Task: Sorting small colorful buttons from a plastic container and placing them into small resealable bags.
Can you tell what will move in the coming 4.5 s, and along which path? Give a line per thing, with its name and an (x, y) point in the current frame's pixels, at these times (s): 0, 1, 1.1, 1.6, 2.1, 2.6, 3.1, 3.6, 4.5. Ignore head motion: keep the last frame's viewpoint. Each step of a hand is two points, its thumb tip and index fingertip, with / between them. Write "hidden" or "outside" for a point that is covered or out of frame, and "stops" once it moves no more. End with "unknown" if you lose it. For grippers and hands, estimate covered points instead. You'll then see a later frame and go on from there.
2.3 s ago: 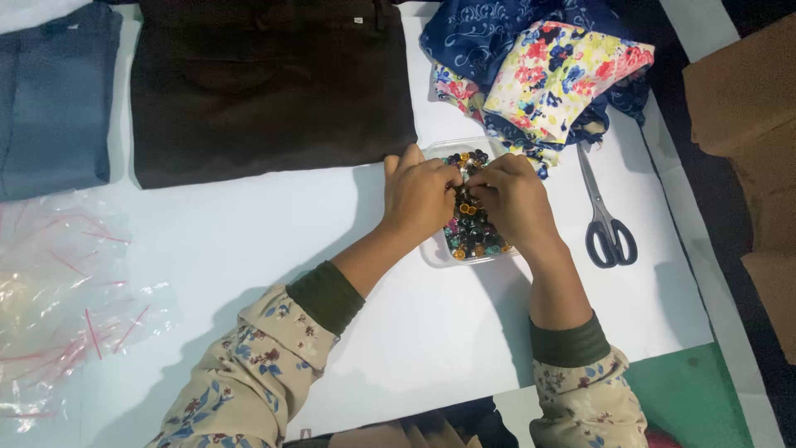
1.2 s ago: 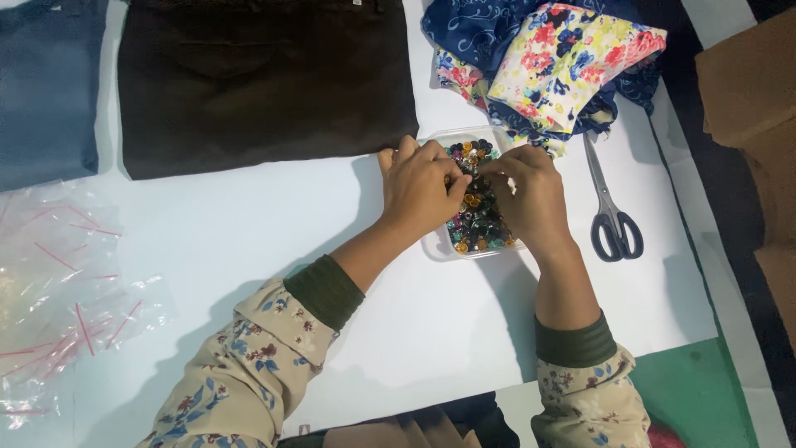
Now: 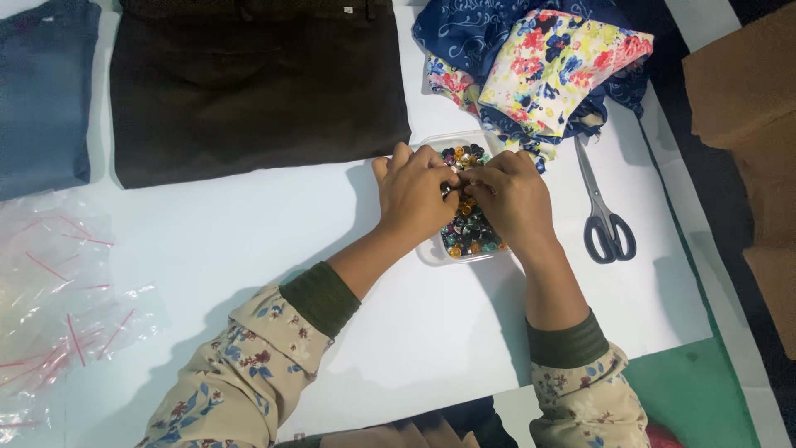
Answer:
dark round button: hidden (467, 177) (462, 172) (328, 197) (295, 204) (293, 201) stops
dark round button: hidden (472, 168) (471, 165) (342, 211) (303, 203) stops
left hand: (453, 192)/(451, 187) (461, 182)/(459, 184) (456, 180)/(461, 175) (323, 204)/(325, 202) (282, 211)/(286, 206) (285, 211)/(297, 200) (436, 193)/(441, 191) (464, 187)/(462, 179) (465, 178)/(461, 184)
right hand: (472, 187)/(468, 172) (476, 170)/(476, 162) (477, 167)/(482, 165) (354, 211)/(349, 212) (311, 202)/(312, 202) (331, 224)/(324, 217) (492, 173)/(488, 161) (488, 165)/(482, 155) (485, 167)/(487, 159)

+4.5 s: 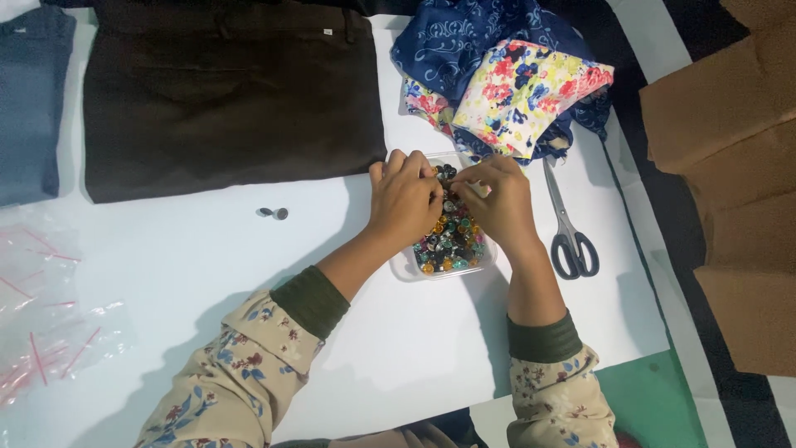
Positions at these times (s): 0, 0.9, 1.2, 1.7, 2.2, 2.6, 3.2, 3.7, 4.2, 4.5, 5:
dark round button: hidden hidden hidden hidden hidden hidden hidden hidden (423, 209) (362, 222) (266, 222)
dark round button: hidden hidden hidden hidden hidden hidden hidden hidden (432, 214) (373, 216) (276, 221)
left hand: (436, 196)/(431, 202) (408, 196)/(404, 196) (416, 201)/(411, 205) (419, 203)/(417, 196) (410, 213)/(414, 212) (407, 216)/(406, 221) (409, 219)/(409, 225) (412, 220)/(408, 222) (418, 210)/(409, 213) (356, 223)/(348, 223) (258, 222)/(249, 225)
right hand: (454, 186)/(456, 178) (450, 190)/(443, 179) (455, 199)/(450, 188) (446, 204)/(439, 193) (426, 236)/(424, 223) (433, 227)/(431, 217) (442, 221)/(441, 212) (440, 219)/(441, 211) (439, 214)/(439, 206) (407, 204)/(410, 198) (292, 219)/(291, 217)

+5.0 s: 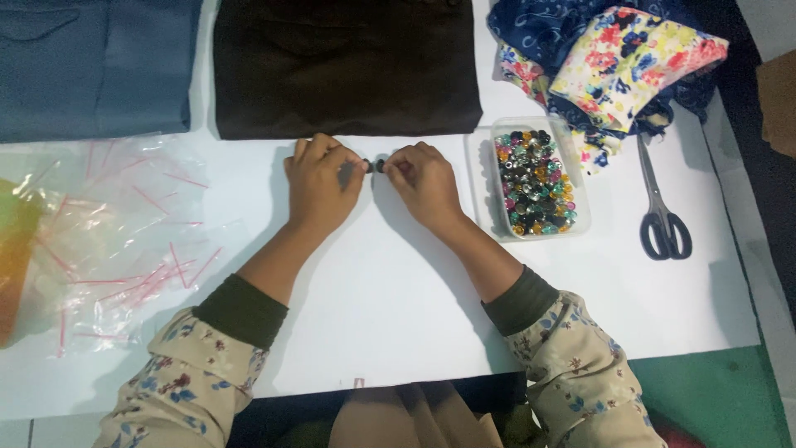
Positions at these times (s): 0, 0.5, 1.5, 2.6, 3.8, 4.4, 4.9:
dark round button: hidden hidden hidden hidden (413, 168) (541, 157) (557, 161)
left hand: (360, 168)/(354, 168) (390, 184)/(390, 171) (514, 192)/(509, 190) (517, 198)/(512, 199) (401, 173)/(402, 174) (538, 170)/(537, 165) (515, 169)/(512, 164)
right hand: (390, 168)/(390, 166) (431, 171)/(430, 158) (522, 173)/(527, 166) (540, 179)/(545, 171) (416, 162)/(413, 166) (547, 153)/(544, 156) (564, 155)/(567, 157)

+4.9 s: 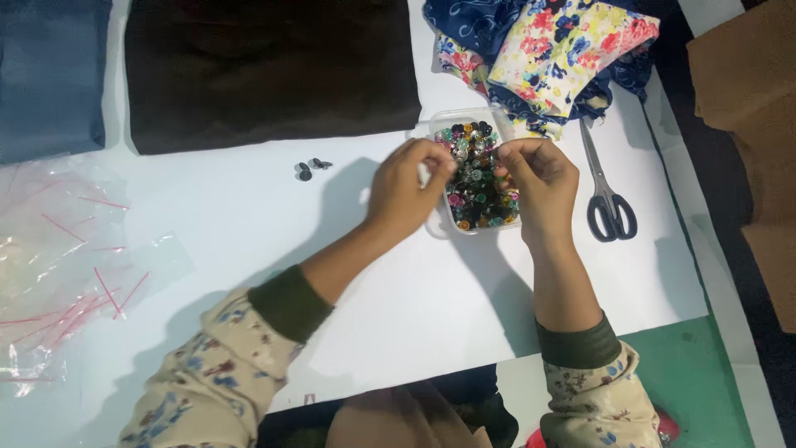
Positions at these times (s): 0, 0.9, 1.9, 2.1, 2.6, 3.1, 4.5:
dark round button: (496, 153) (333, 178) stops
dark round button: hidden hidden hidden hidden (468, 171) (338, 202) (316, 191)
dark round button: hidden hidden hidden hidden (493, 171) (361, 206) (328, 191)
left hand: (451, 166)/(448, 161) (305, 189)/(294, 172) (470, 187)/(472, 175) (469, 183)/(473, 174) (462, 175)/(467, 168) (329, 209)/(333, 200) (303, 195)/(294, 181)
right hand: (499, 148)/(503, 150) (339, 196)/(338, 183) (490, 194)/(489, 183) (489, 189)/(490, 178) (494, 173)/(501, 165) (363, 213)/(361, 212) (339, 201)/(332, 197)

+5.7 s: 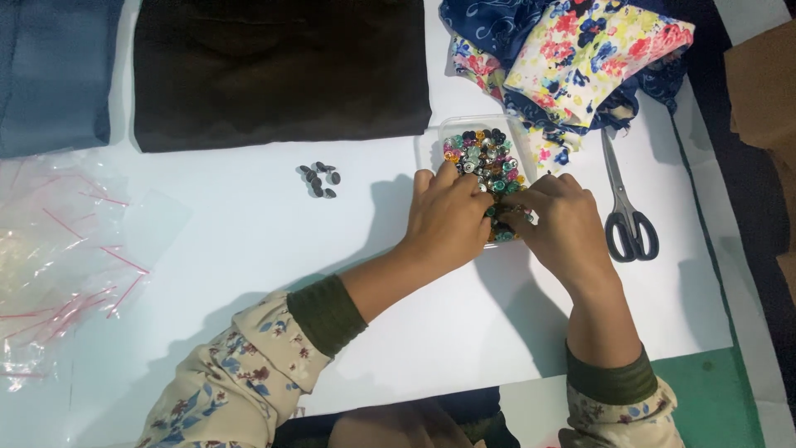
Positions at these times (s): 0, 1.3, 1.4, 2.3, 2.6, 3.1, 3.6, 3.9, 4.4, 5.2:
left hand: (483, 219)/(485, 209) (483, 216)/(489, 200) (482, 213)/(488, 202) (482, 209)/(490, 200) (487, 212)/(488, 199) (484, 211)/(485, 200) (472, 216)/(485, 187) (330, 181)/(331, 160) (137, 222)/(131, 197) (81, 184)/(115, 183)
right hand: (512, 214)/(511, 202) (503, 211)/(500, 202) (502, 210)/(502, 202) (503, 209)/(501, 201) (503, 207)/(501, 199) (502, 207)/(499, 196) (494, 194)/(490, 178) (390, 184)/(379, 176) (174, 242)/(161, 221) (173, 199)/(172, 209)

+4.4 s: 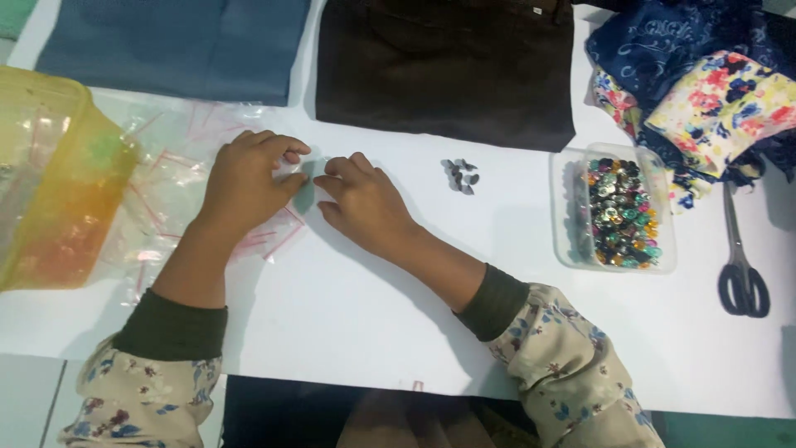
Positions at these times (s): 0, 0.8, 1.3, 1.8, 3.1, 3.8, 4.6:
dark round button: (469, 190) (469, 190) (469, 190) (469, 190) (469, 190) (455, 190) (436, 189)
small clear resealable bag: hidden (323, 161) (332, 178) (326, 182) (368, 215) (375, 207) (411, 202)
left hand: (299, 179)/(303, 155) (298, 134)/(312, 139) (330, 164)/(325, 160) (329, 167)/(314, 177) (382, 237)/(368, 212) (381, 220)/(375, 184) (429, 216)/(417, 184)
right hand: (328, 203)/(320, 183) (345, 165)/(342, 173) (342, 172)/(341, 182) (346, 182)/(334, 170) (370, 226)/(373, 219) (403, 192)/(405, 178) (439, 187)/(443, 177)

